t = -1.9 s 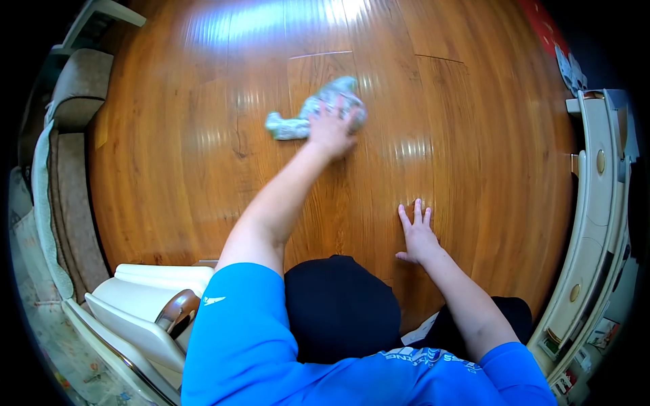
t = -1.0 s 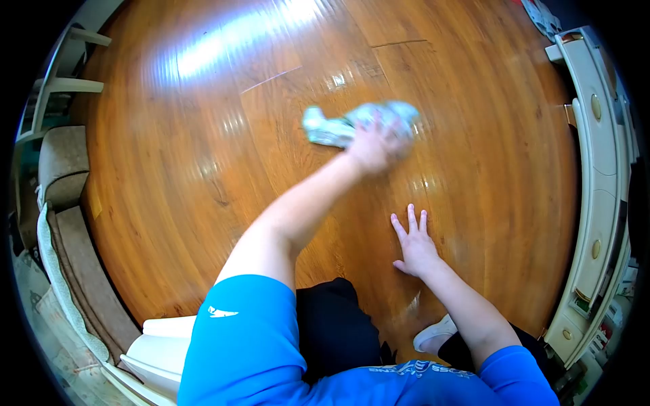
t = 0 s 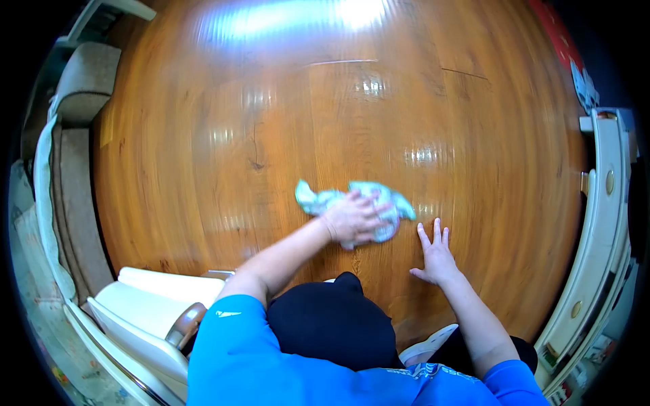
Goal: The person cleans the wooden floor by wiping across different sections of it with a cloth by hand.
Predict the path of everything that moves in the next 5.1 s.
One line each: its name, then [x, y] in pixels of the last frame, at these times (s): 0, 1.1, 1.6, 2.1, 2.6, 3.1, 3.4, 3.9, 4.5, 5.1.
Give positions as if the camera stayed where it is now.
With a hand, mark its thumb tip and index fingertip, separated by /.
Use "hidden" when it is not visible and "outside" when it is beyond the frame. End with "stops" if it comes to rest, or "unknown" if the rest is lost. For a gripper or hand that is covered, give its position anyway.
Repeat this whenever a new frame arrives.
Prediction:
pale cleaning cloth bundle with green and pink edges: [361, 209] [202, 203] [216, 231] [175, 239] [256, 199] [215, 174] [345, 212] [250, 161] [391, 231] [458, 233]
left hand: [371, 237]/[387, 220] [223, 199]/[206, 183] [234, 222]/[212, 213] [172, 215]/[161, 227] [286, 205]/[279, 185] [237, 159]/[221, 145] [360, 241]/[376, 226] [280, 152]/[275, 132] [318, 212]/[327, 197] [354, 220]/[367, 204]

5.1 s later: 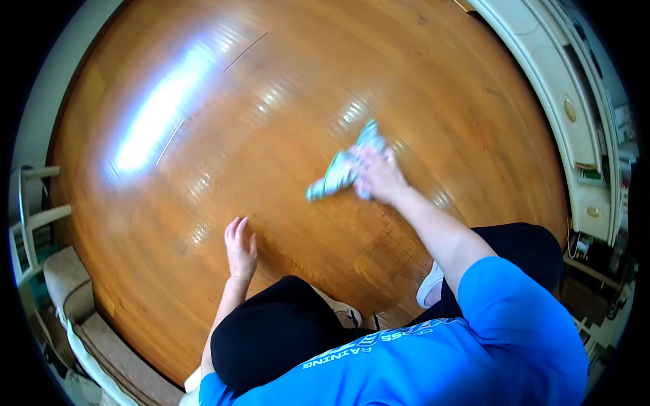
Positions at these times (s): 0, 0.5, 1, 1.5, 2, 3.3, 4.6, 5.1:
pale cleaning cloth bundle with green and pink edges: [352, 165] [342, 219] [437, 170] [452, 121] [461, 132] [424, 110] [443, 57] [443, 35]
left hand: [251, 236]/[245, 219] [269, 212]/[266, 192] [362, 193]/[361, 165] [398, 216]/[397, 181] [405, 160]/[386, 140] [410, 51]/[411, 41] [385, 60]/[387, 43] [374, 55]/[379, 36]
right hand: [357, 182]/[346, 161] [348, 242]/[331, 231] [444, 208]/[427, 189] [453, 137]/[445, 121] [449, 161]/[450, 132] [403, 118]/[402, 97] [418, 59]/[418, 47] [422, 28]/[423, 21]

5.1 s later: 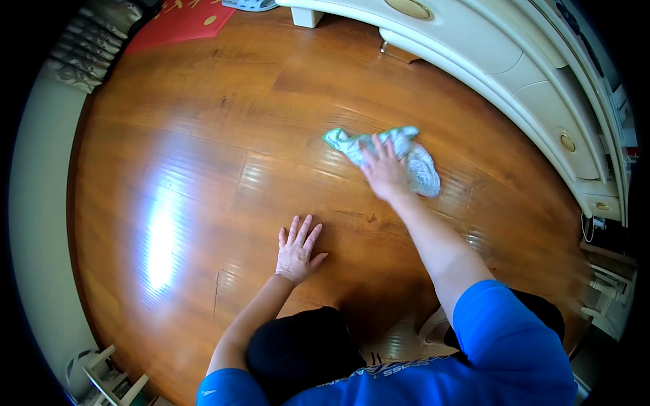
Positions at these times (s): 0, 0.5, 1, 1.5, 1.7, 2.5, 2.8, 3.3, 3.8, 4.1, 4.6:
pale cleaning cloth bundle with green and pink edges: [391, 157] [359, 199] [328, 262] [294, 251] [220, 259] [187, 271] [174, 268] [264, 238] [213, 167] [349, 203] [207, 325]
left hand: [324, 255]/[319, 225] [284, 292]/[278, 276] [290, 265]/[281, 248] [306, 262]/[301, 242] [229, 261]/[213, 250] [203, 268]/[180, 267] [177, 240]/[167, 253] [275, 248]/[263, 227] [239, 150]/[217, 147] [350, 232]/[359, 208] [221, 325]/[208, 324]
right hand: [362, 165]/[359, 146] [354, 219]/[334, 207] [326, 298]/[309, 292] [383, 273]/[369, 242] [374, 271]/[368, 235] [367, 279]/[367, 232] [365, 287]/[365, 236] [364, 284]/[364, 236] [365, 289]/[364, 237] [367, 289]/[364, 239] [372, 285]/[363, 235]

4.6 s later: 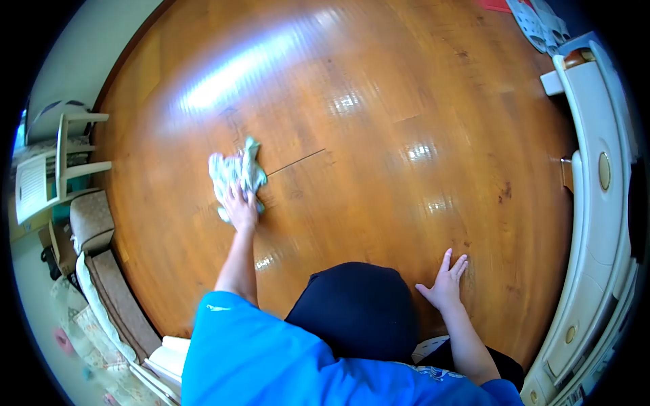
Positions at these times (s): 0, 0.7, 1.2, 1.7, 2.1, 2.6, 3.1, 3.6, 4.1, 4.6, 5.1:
pale cleaning cloth bundle with green and pink edges: [239, 180] [422, 213] [272, 166] [402, 203] [349, 114] [443, 204] [440, 214] [441, 170] [521, 170] [512, 184] [552, 134]
left hand: [252, 192]/[240, 179] [409, 242]/[428, 238] [281, 179]/[270, 159] [390, 229]/[410, 214] [360, 132]/[363, 111] [407, 207]/[421, 195] [374, 131]/[374, 106] [377, 132]/[373, 105] [373, 133]/[372, 106] [419, 108]/[405, 78] [418, 105]/[405, 74]
right hand: [420, 287]/[454, 249] [420, 275]/[450, 246] [406, 280]/[424, 243] [406, 278]/[420, 243] [409, 274]/[424, 241] [415, 224]/[434, 194] [409, 241]/[430, 215] [419, 193]/[436, 161] [505, 152]/[532, 161] [480, 195]/[515, 184] [534, 115]/[559, 132]

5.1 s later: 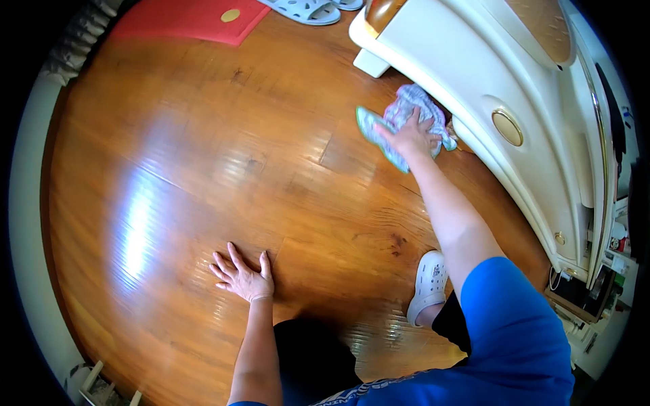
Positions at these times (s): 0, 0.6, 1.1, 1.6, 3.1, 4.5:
pale cleaning cloth bundle with green and pink edges: [409, 126] [354, 104] [306, 191] [313, 130] [271, 131] [279, 121]
left hand: [261, 255]/[227, 244] [263, 253]/[227, 244] [250, 362]/[220, 344] [237, 351]/[227, 337] [225, 359]/[226, 349] [249, 352]/[250, 339]
right hand: [374, 130]/[417, 108] [335, 134]/[354, 91] [352, 225]/[296, 187] [317, 172]/[307, 113] [269, 160]/[262, 119] [267, 148]/[274, 106]

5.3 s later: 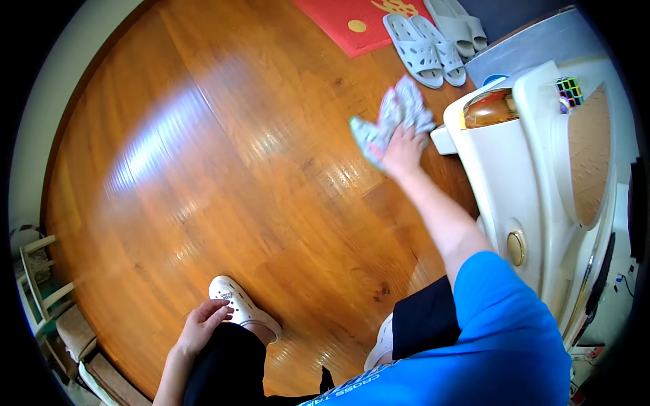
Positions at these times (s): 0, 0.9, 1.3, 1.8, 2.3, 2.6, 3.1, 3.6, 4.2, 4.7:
pale cleaning cloth bundle with green and pink edges: [395, 122] [418, 184] [316, 168] [322, 222] [302, 225] [292, 226] [300, 225] [164, 204] [130, 169] [170, 202]
left hand: [224, 308]/[228, 304] [226, 306]/[232, 300] [232, 294]/[236, 288] [241, 259]/[243, 256] [238, 207]/[236, 204] [256, 234]/[262, 217] [282, 259]/[310, 253] [186, 223]/[172, 201] [145, 171]/[135, 158] [195, 213]/[186, 188]
right hand: [371, 144]/[404, 122] [402, 221]/[417, 191] [310, 187]/[321, 153] [325, 253]/[321, 233] [356, 211]/[355, 210] [320, 235]/[323, 220] [354, 232]/[359, 231] [264, 226]/[288, 210] [266, 230]/[298, 205] [267, 232]/[297, 208]

